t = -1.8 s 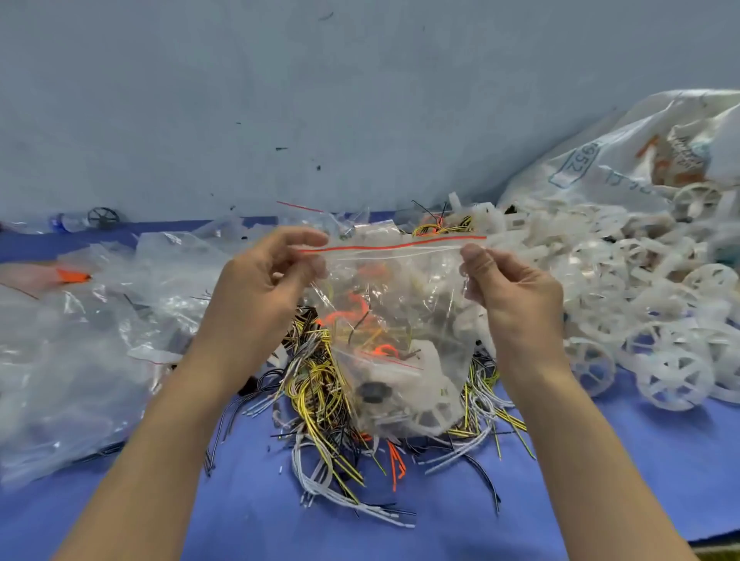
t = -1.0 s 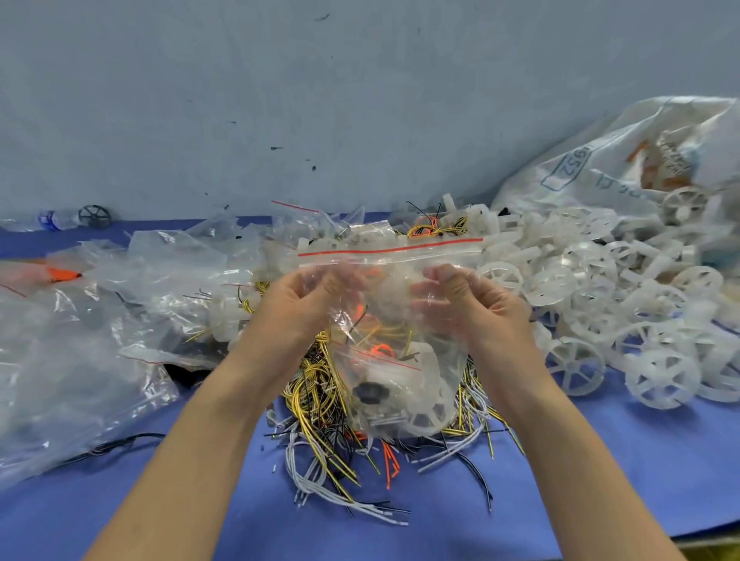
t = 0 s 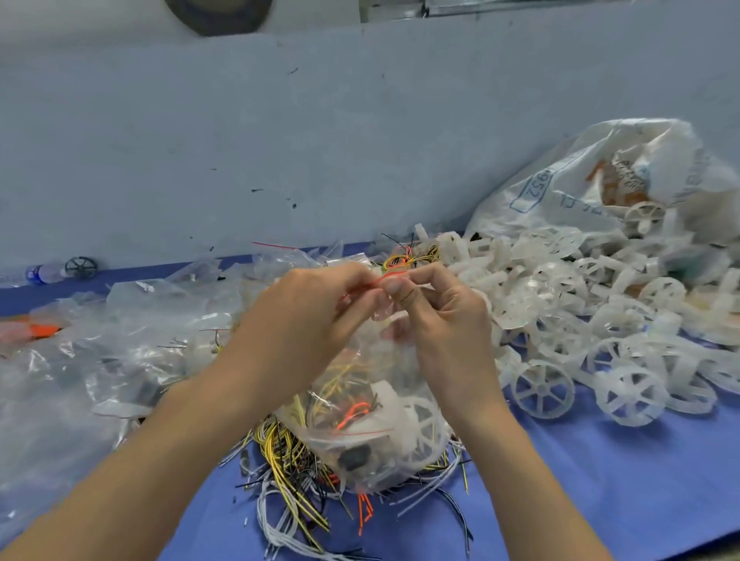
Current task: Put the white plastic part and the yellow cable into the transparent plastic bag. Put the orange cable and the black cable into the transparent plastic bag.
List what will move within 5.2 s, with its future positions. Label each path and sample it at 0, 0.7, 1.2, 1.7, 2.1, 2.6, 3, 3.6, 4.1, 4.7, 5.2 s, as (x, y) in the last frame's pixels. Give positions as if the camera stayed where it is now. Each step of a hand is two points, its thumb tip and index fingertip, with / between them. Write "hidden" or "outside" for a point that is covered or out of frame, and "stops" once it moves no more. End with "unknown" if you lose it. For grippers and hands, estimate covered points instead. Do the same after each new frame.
filled clear zip bag: (368, 387) (371, 390) (360, 392) (360, 394) (242, 372) outside outside outside (113, 417) stops
clear zip bag with red stripe: hidden hidden hidden hidden hidden hidden hidden hidden (146, 311) (162, 317) (274, 144)
left hand: (390, 292)/(386, 289) (399, 281)/(383, 299) (365, 292)/(374, 303) (302, 330)/(288, 350) (203, 267)/(208, 289) outside outside outside (139, 367)/(138, 375) (158, 365)/(172, 367) (197, 113)/(219, 145)
right hand: (389, 274)/(386, 288) (405, 269)/(398, 288) (403, 264)/(402, 285) (430, 256)/(427, 279) (383, 230)/(381, 251) (100, 147)/(97, 167) (17, 237)/(14, 257) (88, 314)/(68, 319) (228, 279)/(212, 276) (309, 303)/(295, 294) (367, 296)/(361, 280)

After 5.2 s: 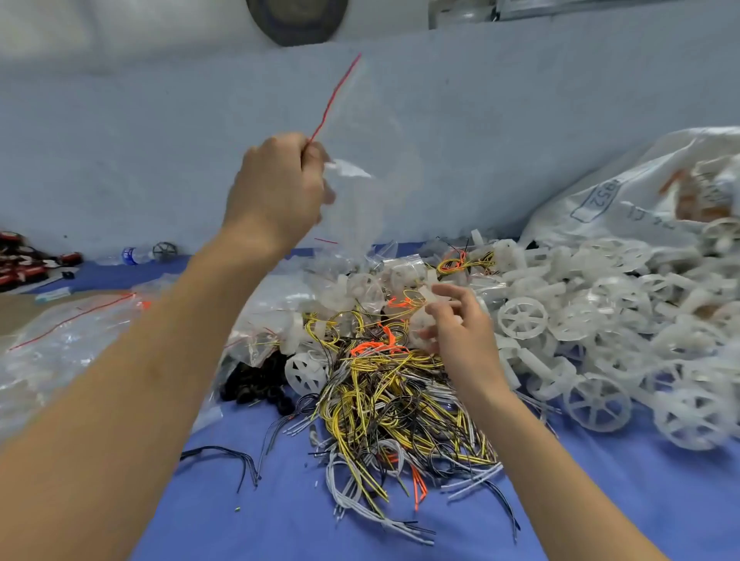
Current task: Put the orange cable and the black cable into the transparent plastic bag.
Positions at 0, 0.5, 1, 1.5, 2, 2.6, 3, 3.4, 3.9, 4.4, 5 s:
clear zip bag with red stripe: (364, 162) (458, 328) (514, 355) (520, 365) (527, 372) (510, 379) (525, 380) (544, 361) (555, 397) (552, 416) (538, 436)
left hand: (313, 141)/(324, 165) (420, 345)/(432, 348) (457, 382)/(464, 389) (465, 387)/(478, 393) (471, 393)/(486, 403) (433, 378)/(442, 385) (472, 387)/(478, 376) (501, 423)/(499, 397) (486, 393)/(492, 406) (483, 398)/(485, 367) (483, 365)/(491, 381)
right hand: (435, 300)/(430, 285) (504, 334)/(509, 317) (476, 371)/(472, 375) (460, 389)/(448, 387) (476, 380)/(467, 408) (502, 382)/(493, 385) (485, 379)/(491, 393) (477, 378)/(493, 381) (475, 394)/(465, 363) (508, 373)/(492, 345) (486, 368)/(470, 339)

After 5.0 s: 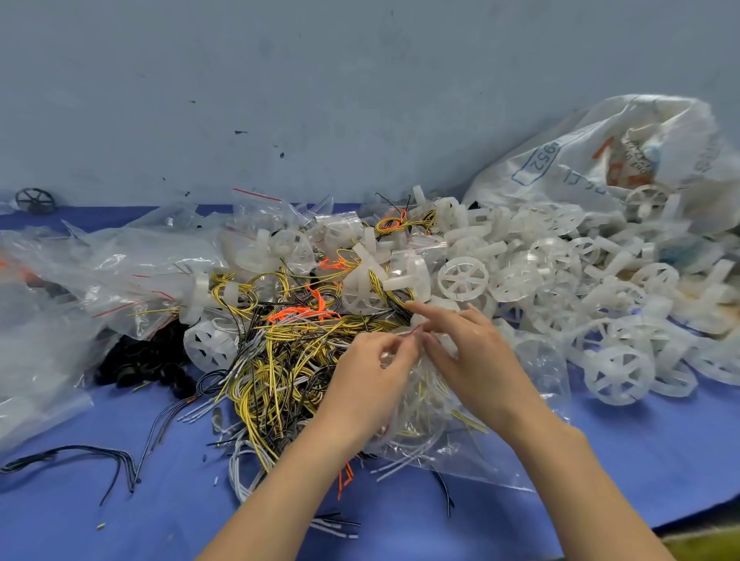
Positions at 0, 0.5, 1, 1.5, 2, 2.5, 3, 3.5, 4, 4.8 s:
clear zip bag with red stripe: (476, 405) (467, 405) (476, 387) (487, 379) (488, 384) (487, 385) (483, 384) (480, 384) (471, 375) (512, 344)
white plastic spoked wheel: (363, 282) (363, 282) (363, 282) (363, 282) (363, 282) (369, 276) (339, 247) (388, 355) (392, 363) (496, 348)
left hand: (420, 329)/(428, 346) (377, 318)/(400, 336) (390, 321)/(416, 333) (408, 332)/(434, 330) (348, 267)/(351, 260) (358, 290)/(355, 282) (307, 260)/(330, 285) (368, 342)/(374, 315) (371, 321)/(375, 340) (441, 337)/(460, 356)
right hand: (424, 332)/(406, 299) (455, 319)/(450, 329) (392, 356)/(401, 342) (406, 344)/(409, 345) (425, 342)/(412, 345) (423, 342)/(412, 359) (423, 336)/(423, 352) (418, 324)/(406, 323) (406, 312)/(396, 312) (397, 317)/(383, 316)

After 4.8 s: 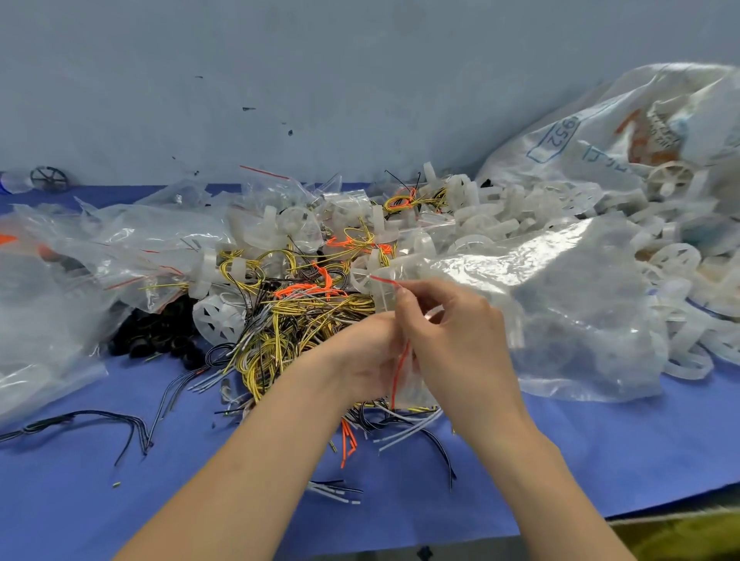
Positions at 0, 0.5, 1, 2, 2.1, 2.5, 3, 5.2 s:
clear zip bag with red stripe: (520, 318) (505, 347) (490, 352) (483, 356) (484, 356) (488, 356) (489, 362) (482, 346)
white plastic spoked wheel: (368, 273) (368, 273) (368, 273) (366, 275) (366, 275) (365, 276) (341, 308) hidden
right hand: (402, 289)/(389, 289) (401, 291)/(391, 298) (431, 291)/(422, 300) (449, 300)/(442, 310) (452, 297)/(445, 309) (451, 295)/(446, 307) (448, 296)/(442, 311) (394, 297)/(396, 306)

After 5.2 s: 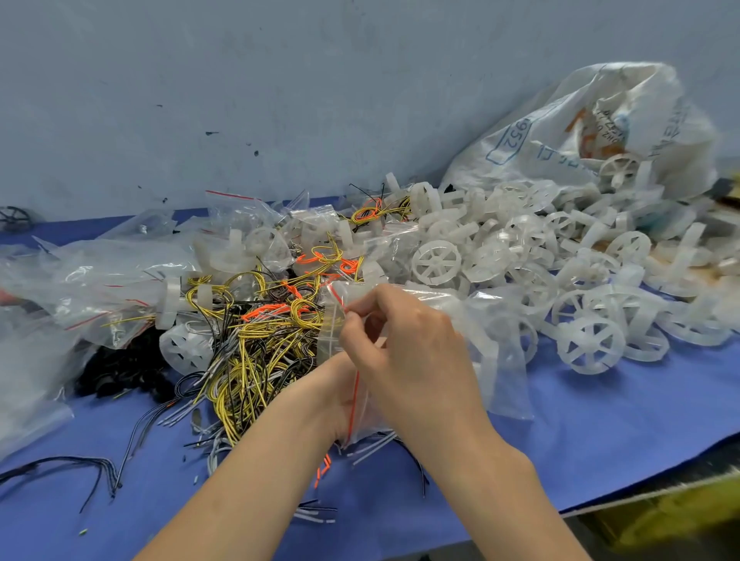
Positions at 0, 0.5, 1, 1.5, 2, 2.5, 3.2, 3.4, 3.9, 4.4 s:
clear zip bag with red stripe: (434, 353) (424, 354) (415, 358) (417, 352) (417, 354) stops
coiled yellow cable: hidden hidden hidden (301, 285) (297, 274) (227, 244) (270, 225) (249, 232) (316, 262) (252, 225)
right hand: (345, 313)/(348, 322) (336, 322)/(336, 328) (371, 308)/(374, 323) (394, 298)/(392, 310) (395, 295)/(391, 306) (393, 300)/(390, 312) (376, 313)/(362, 292) (370, 314)/(352, 300) (333, 298)/(329, 281) (315, 293)/(320, 313)

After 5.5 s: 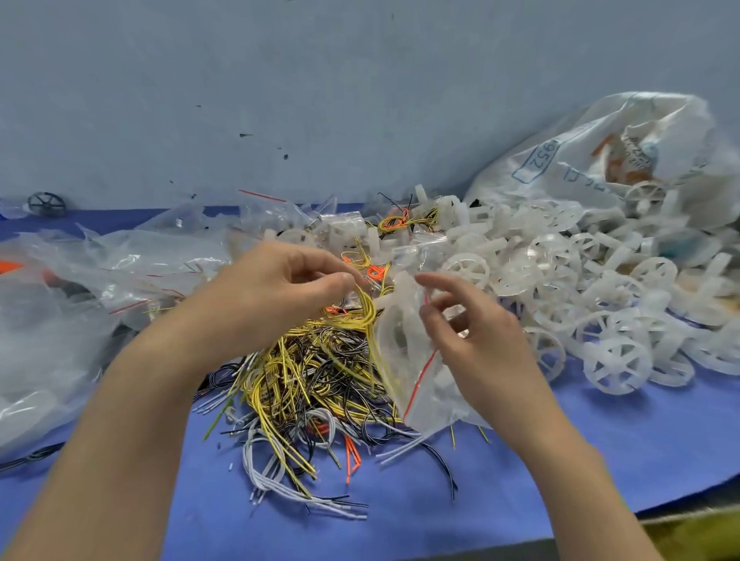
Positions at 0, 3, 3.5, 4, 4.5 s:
clear zip bag with red stripe: (445, 364) (441, 373) (430, 384) (435, 378) (437, 378)
coiled yellow cable: (361, 308) hidden (479, 352) (485, 351) (488, 353)
coiled orange cable: (314, 308) (314, 308) (314, 308) (330, 307) (364, 289)
left hand: (353, 277)/(369, 281) (391, 317)/(402, 331) (289, 291)/(297, 302) (303, 308)/(303, 316) (299, 276)/(295, 283)
right hand: (423, 309)/(412, 280) (405, 309)/(387, 307) (369, 341)/(365, 333) (388, 330)/(375, 325) (383, 322)/(368, 313)

